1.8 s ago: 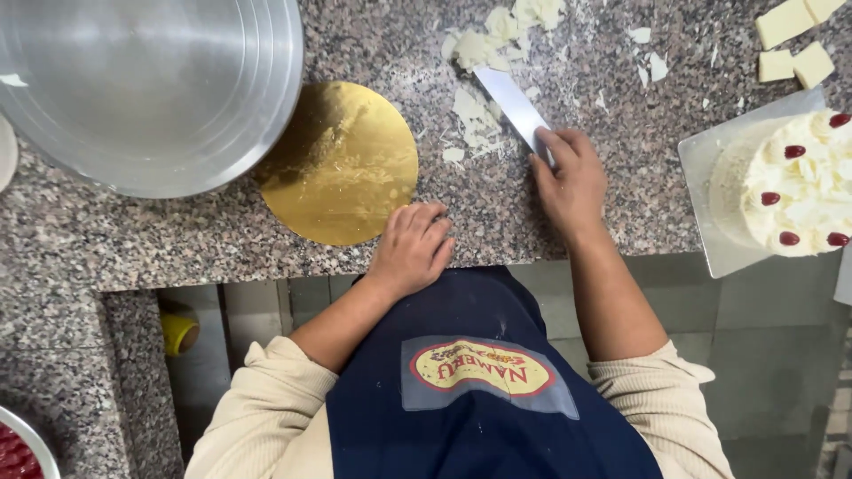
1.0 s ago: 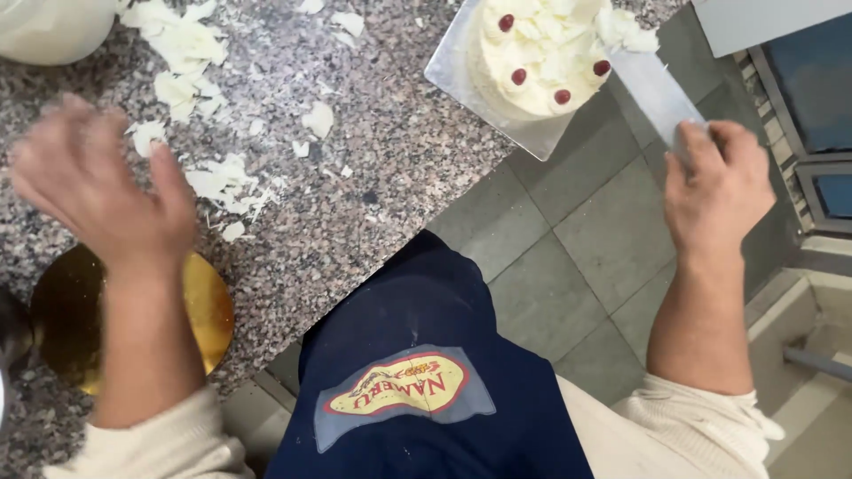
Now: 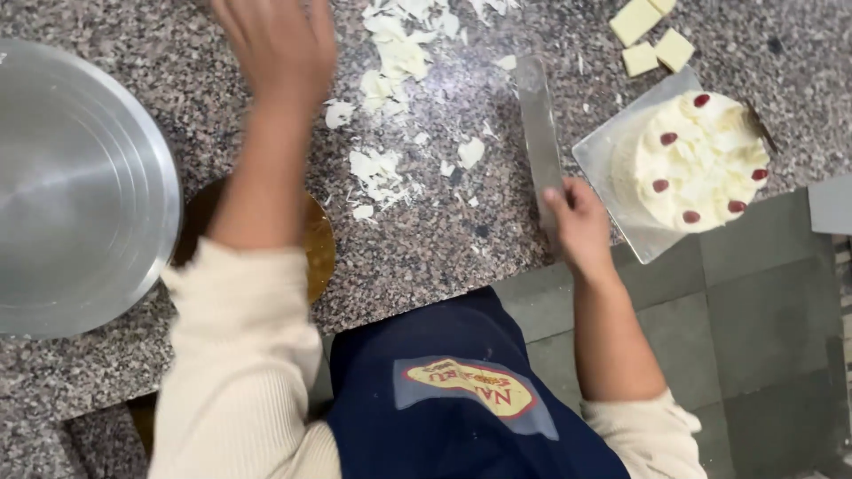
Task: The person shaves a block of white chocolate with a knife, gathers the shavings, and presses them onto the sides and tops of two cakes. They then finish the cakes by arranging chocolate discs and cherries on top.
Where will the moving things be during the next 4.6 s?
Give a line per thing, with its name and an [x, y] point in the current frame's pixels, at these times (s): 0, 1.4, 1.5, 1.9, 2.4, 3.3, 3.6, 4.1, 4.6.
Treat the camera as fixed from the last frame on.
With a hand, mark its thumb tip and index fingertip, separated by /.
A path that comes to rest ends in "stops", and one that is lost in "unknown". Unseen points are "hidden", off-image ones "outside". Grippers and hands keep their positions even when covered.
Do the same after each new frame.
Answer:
steel palette knife: [541, 146] [631, 91] [629, 82] [595, 40] outside [307, 179] [348, 179] [393, 180] [413, 242]
white chocolate shavings: [397, 53] [397, 53] [397, 53] [397, 53] [397, 53] [397, 53] [344, 145] [387, 137] [404, 120]
left hand: [313, 1]/outside [252, 320]/[222, 308] [256, 322]/[227, 311] [256, 327]/[229, 316] [237, 347]/[217, 344] [235, 349]/[211, 346] [228, 347]/[203, 345] [221, 341]/[201, 337] [209, 342]/[188, 337]
right hand: [548, 193]/[548, 191] [603, 134]/[626, 109] [596, 122]/[623, 98] [577, 94]/[594, 61] [528, 34]/[520, 3] [347, 213]/[329, 185] [389, 230]/[367, 200] [432, 228]/[416, 198] [470, 261]/[447, 246]

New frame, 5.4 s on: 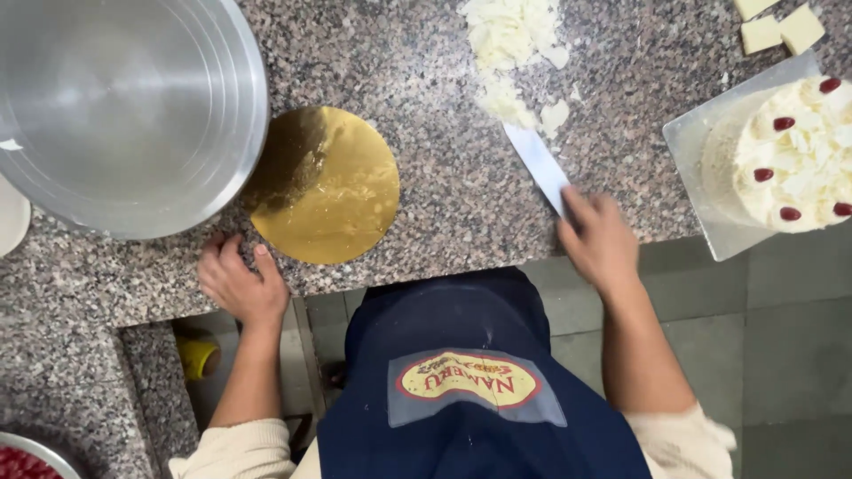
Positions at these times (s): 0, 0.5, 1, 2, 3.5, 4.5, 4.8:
steel palette knife: [542, 166] [529, 137] [804, 266] [650, 234] [784, 233] [580, 181] [524, 130]
white chocolate shavings: [511, 47] [507, 62] [813, 194] [496, 59] [788, 183] [492, 61] [498, 55]
left hand: [262, 242]/[236, 233] [276, 261]/[256, 243] [380, 160]/[377, 138] [374, 44]/[336, 10] [373, 28]/outside [369, 37]/[329, 3] [376, 37]/[342, 1]
right hand: [561, 221]/[568, 187] [536, 182]/[545, 144] [773, 313]/[813, 286] [650, 309]/[670, 277] [755, 293]/[793, 268] [585, 241]/[601, 212] [538, 184]/[548, 154]

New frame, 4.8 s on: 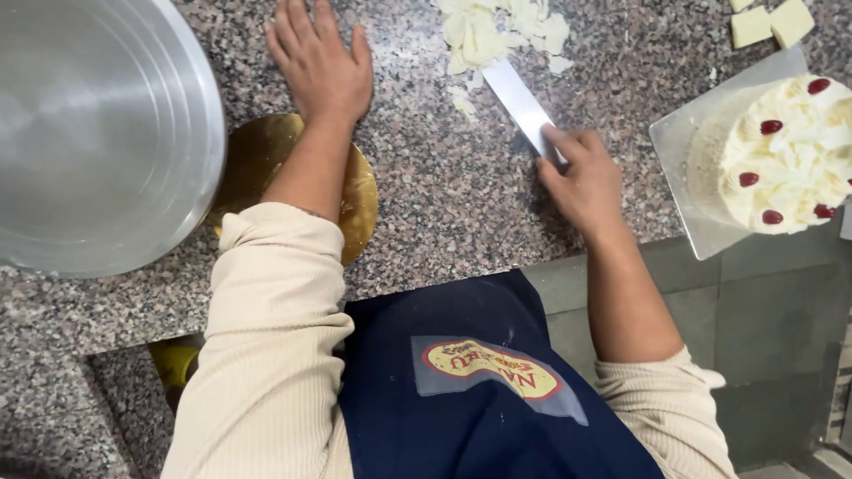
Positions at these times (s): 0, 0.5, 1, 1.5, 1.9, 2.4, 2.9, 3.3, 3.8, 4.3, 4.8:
steel palette knife: [522, 109] [543, 115] [783, 223] [807, 226] [778, 208] [564, 83] [596, 93] [759, 213] [809, 212] [530, 147] [473, 20]
white chocolate shavings: [486, 33] [512, 39] [830, 151] [522, 5] [522, 5] [524, 8] [565, 28] [769, 144] outside outside outside
left hand: [356, 28]/outside [324, 26]/outside [323, 7]/outside [316, 11]/outside [359, 23]/outside [358, 23]/outside [346, 18]/outside [342, 6]/outside [325, 8]/outside [324, 10]/outside [339, 7]/outside
right hand: [542, 163]/[548, 131] [559, 176]/[569, 136] [768, 286]/[797, 261] [814, 285]/[835, 262] [779, 292]/[807, 268] [576, 132]/[587, 104] [603, 155]/[621, 124] [735, 271]/[768, 249] [778, 288]/[812, 265] [555, 205]/[563, 176] [486, 75]/[496, 41]

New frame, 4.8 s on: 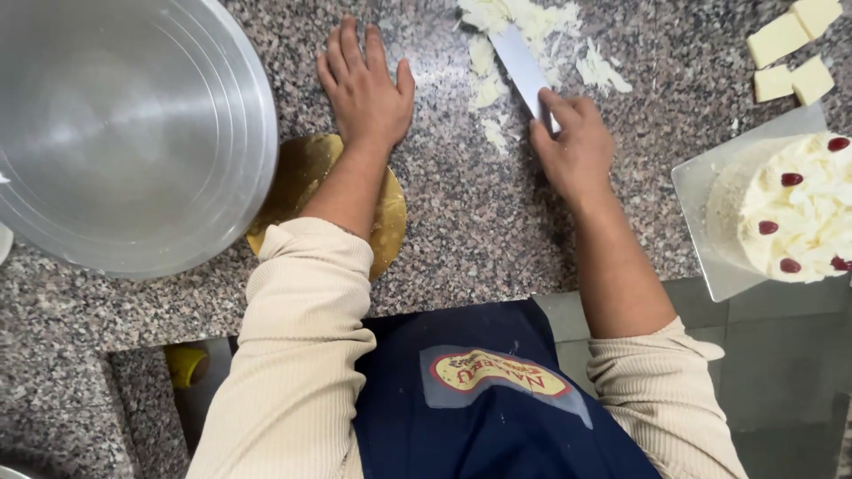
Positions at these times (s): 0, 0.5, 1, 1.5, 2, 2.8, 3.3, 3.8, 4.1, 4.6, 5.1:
steel palette knife: [526, 75] [644, 139] [815, 235] [810, 229] outside outside outside outside outside outside [532, 157]
white chocolate shavings: [506, 20] [578, 71] [783, 171] [759, 173] [433, 12] stops
dark chocolate disc: [818, 149] [818, 149] [818, 149] [818, 149] [818, 149] [843, 160] [821, 163] [802, 159] [783, 149] stops
left hand: [402, 62]/[366, 27] [359, 51]/[313, 17] [358, 55]/[318, 24] [361, 61]/[320, 28] [365, 53]/[324, 17] [373, 52]/[337, 13] [386, 60]/[340, 28] [391, 62]/[345, 31] [408, 68]/[374, 54] [614, 186]/[617, 159] [353, 165]/[331, 142]
right hand: [536, 124]/[546, 93] [648, 204]/[667, 169] [819, 288]/[836, 271] [818, 282]/[836, 263] outside outside outside outside outside outside [559, 207]/[565, 182]

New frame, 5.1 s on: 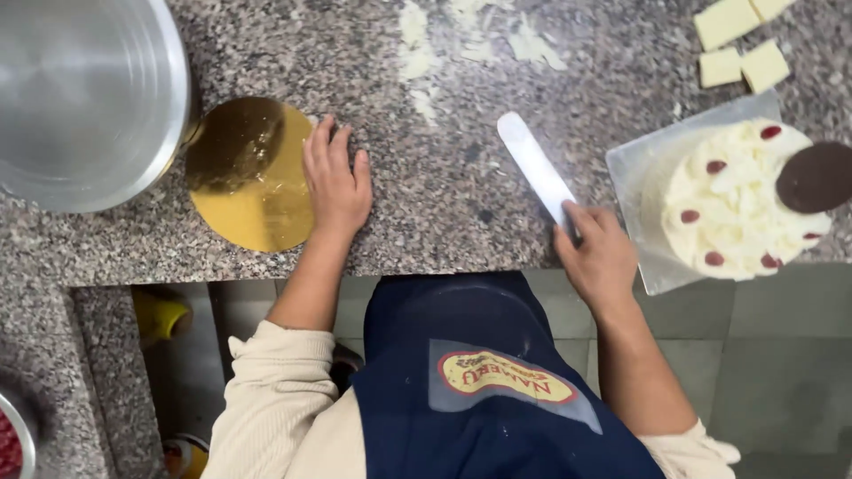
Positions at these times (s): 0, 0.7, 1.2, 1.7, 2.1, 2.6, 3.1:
steel palette knife: [539, 173] [450, 76] [537, 117] [812, 290] [802, 276] [819, 285] [705, 255]
white chocolate shavings: [466, 27] [441, 18] [507, 43] [780, 208] [498, 9] stops
left hand: [366, 153]/[349, 129] [372, 153]/[360, 126] [373, 149]/[358, 121] [351, 144]/[336, 115] [355, 147]/[340, 120] [357, 146]/[340, 121] [367, 146]/[348, 117]
right hand: [558, 227]/[568, 203] [471, 129]/[475, 100] [552, 184]/[566, 148] [837, 352]/outside outside outside [742, 346]/[758, 311]

